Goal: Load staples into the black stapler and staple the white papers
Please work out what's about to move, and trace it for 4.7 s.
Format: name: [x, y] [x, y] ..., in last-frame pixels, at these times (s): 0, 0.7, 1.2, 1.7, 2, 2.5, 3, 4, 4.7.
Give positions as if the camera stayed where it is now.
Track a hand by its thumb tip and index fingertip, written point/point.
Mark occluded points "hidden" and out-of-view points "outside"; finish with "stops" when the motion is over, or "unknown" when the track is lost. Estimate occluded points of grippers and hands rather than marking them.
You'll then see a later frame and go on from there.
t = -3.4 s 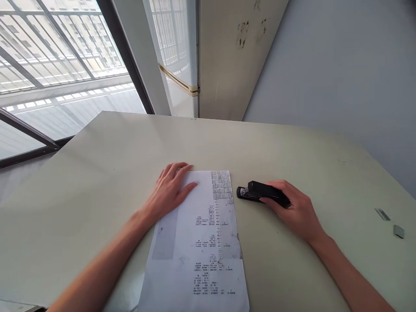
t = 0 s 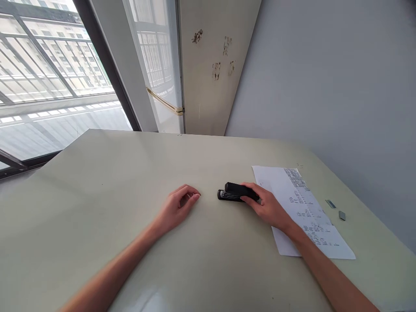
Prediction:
black stapler: [238, 192] [226, 191] [226, 191] [224, 197] [208, 206] [191, 216] [208, 197] [207, 186] [179, 159]
left hand: [198, 194]/[198, 199] [186, 182]/[187, 185] [156, 171]/[164, 175] [175, 174]/[188, 179] [172, 177]/[184, 180] [166, 181]/[170, 180] [166, 178]/[179, 177] [163, 180]/[163, 186] [170, 184]/[171, 180]
right hand: [242, 196]/[237, 187] [244, 182]/[237, 180] [243, 182]/[236, 183] [223, 202]/[224, 198] [207, 204]/[207, 205] [193, 206]/[190, 218] [205, 196]/[204, 190] [206, 188]/[208, 181] [179, 161]/[180, 151]

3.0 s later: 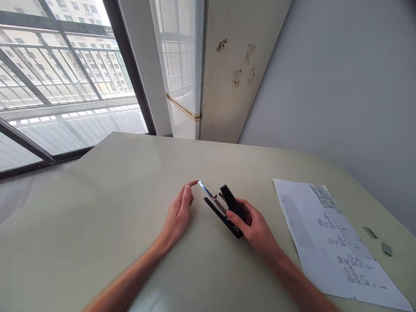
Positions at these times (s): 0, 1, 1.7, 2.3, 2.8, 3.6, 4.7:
black stapler: [229, 211] [226, 197] [197, 165] [201, 161] stops
silver strip of staples: hidden [180, 196] [186, 198] [198, 199] [216, 199] hidden [372, 228]
left hand: [188, 186]/[199, 185] [183, 188]/[183, 193] [189, 192]/[191, 188] [197, 198]/[199, 186] [194, 193]/[201, 188] [194, 190]/[202, 190] [196, 186]/[201, 187]
right hand: [228, 210]/[225, 202] [226, 200]/[228, 191] [198, 167]/[199, 157] [193, 203]/[191, 200] [214, 204]/[211, 198] [378, 232]/[379, 230] [372, 233]/[375, 230]

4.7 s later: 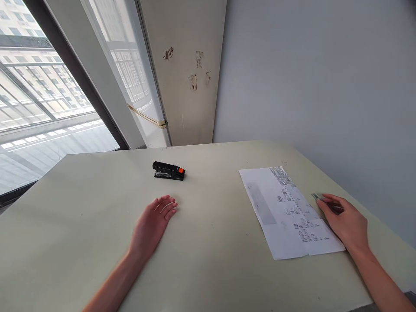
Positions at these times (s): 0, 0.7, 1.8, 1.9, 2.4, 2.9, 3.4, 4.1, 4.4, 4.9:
white printed papers: [287, 211] [287, 211] [287, 211] [287, 211] [287, 211] [269, 221] [192, 264] [154, 248] stops
left hand: [160, 199]/[167, 198] [161, 197]/[168, 196] [161, 196]/[167, 194] [161, 196]/[168, 194] [161, 196]/[167, 195] [188, 214]/[190, 213] [185, 239]/[188, 217] [150, 221]/[156, 203] [155, 199]/[157, 185] [174, 174]/[170, 169]
right hand: [319, 201]/[321, 198] [332, 200]/[328, 195] [331, 207]/[333, 202] [328, 208]/[333, 203] [335, 211]/[337, 200] [298, 264]/[293, 234] [265, 269]/[253, 245] [224, 197]/[221, 201] [233, 197]/[234, 205] [235, 200]/[240, 207]

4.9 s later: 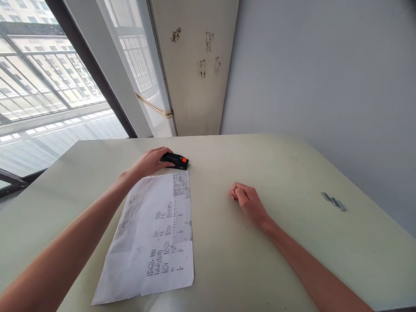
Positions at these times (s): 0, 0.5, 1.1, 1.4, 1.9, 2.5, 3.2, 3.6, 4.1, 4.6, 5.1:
black stapler: [174, 161] [204, 183] [230, 208] stops
left hand: [176, 163]/[172, 158] [206, 188]/[199, 181] [222, 222]/[218, 193] [197, 208]/[199, 192] [170, 190]/[183, 180] [190, 200]/[192, 189] [196, 210]/[196, 196] [202, 214]/[204, 203] [183, 195]/[190, 193] [210, 220]/[212, 210] [203, 216]/[205, 213]
right hand: [236, 192]/[240, 200] [242, 183]/[239, 187] [239, 179]/[236, 182] [238, 180]/[235, 183] [238, 180]/[235, 183] [239, 182]/[236, 184] [239, 183]/[235, 185] [240, 183]/[235, 185] [241, 183]/[235, 184] [222, 216]/[223, 206] [223, 218]/[223, 209]

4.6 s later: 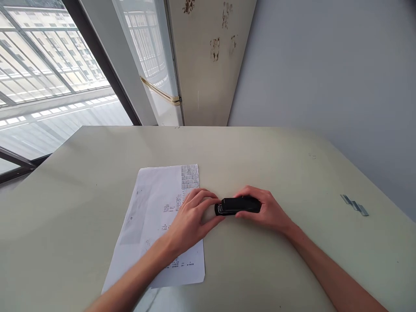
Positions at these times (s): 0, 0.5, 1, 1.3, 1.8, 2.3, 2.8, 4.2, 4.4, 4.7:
black stapler: [239, 205] [240, 205] [246, 201] [247, 203] [243, 202] stops
silver strip of staples: [355, 205] [355, 205] [355, 205] [355, 205] [355, 205] [347, 200] [347, 200] [208, 197] [207, 197] [215, 195]
left hand: [222, 216]/[224, 205] [214, 211]/[216, 208] [210, 207]/[211, 204] [211, 208]/[212, 205] [211, 209]/[213, 204] [211, 209]/[212, 205] [211, 209]/[212, 205] [207, 200]/[208, 204] [205, 198]/[208, 202] [200, 192]/[205, 192]
right hand: [234, 212]/[235, 202] [235, 214]/[235, 204] [240, 209]/[241, 199] [273, 196]/[271, 180] [348, 206]/[354, 198] [349, 205]/[347, 200] [349, 205]/[349, 200] [214, 208]/[209, 193] [208, 204]/[204, 191] [219, 199]/[209, 188]

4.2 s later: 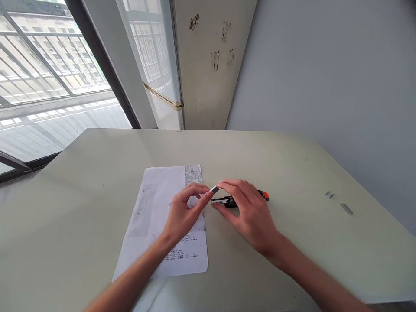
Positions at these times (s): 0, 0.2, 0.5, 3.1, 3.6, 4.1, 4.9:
black stapler: [234, 201] [234, 201] [234, 201] [234, 201] [234, 201] [234, 201] [251, 192]
short strip of staples: [346, 209] [346, 209] [346, 209] hidden hidden [188, 154] [188, 154]
silver strip of staples: [214, 190] [213, 189] [219, 189] [217, 190] [212, 195] [208, 194] [222, 198]
left hand: [212, 193]/[213, 198] [210, 192]/[212, 196] [206, 187]/[209, 188] [214, 194]/[215, 191] [212, 201]/[215, 195] [209, 199]/[213, 195] [221, 202]/[223, 197]
right hand: [219, 201]/[214, 187] [213, 197]/[210, 185] [222, 193]/[214, 183] unknown

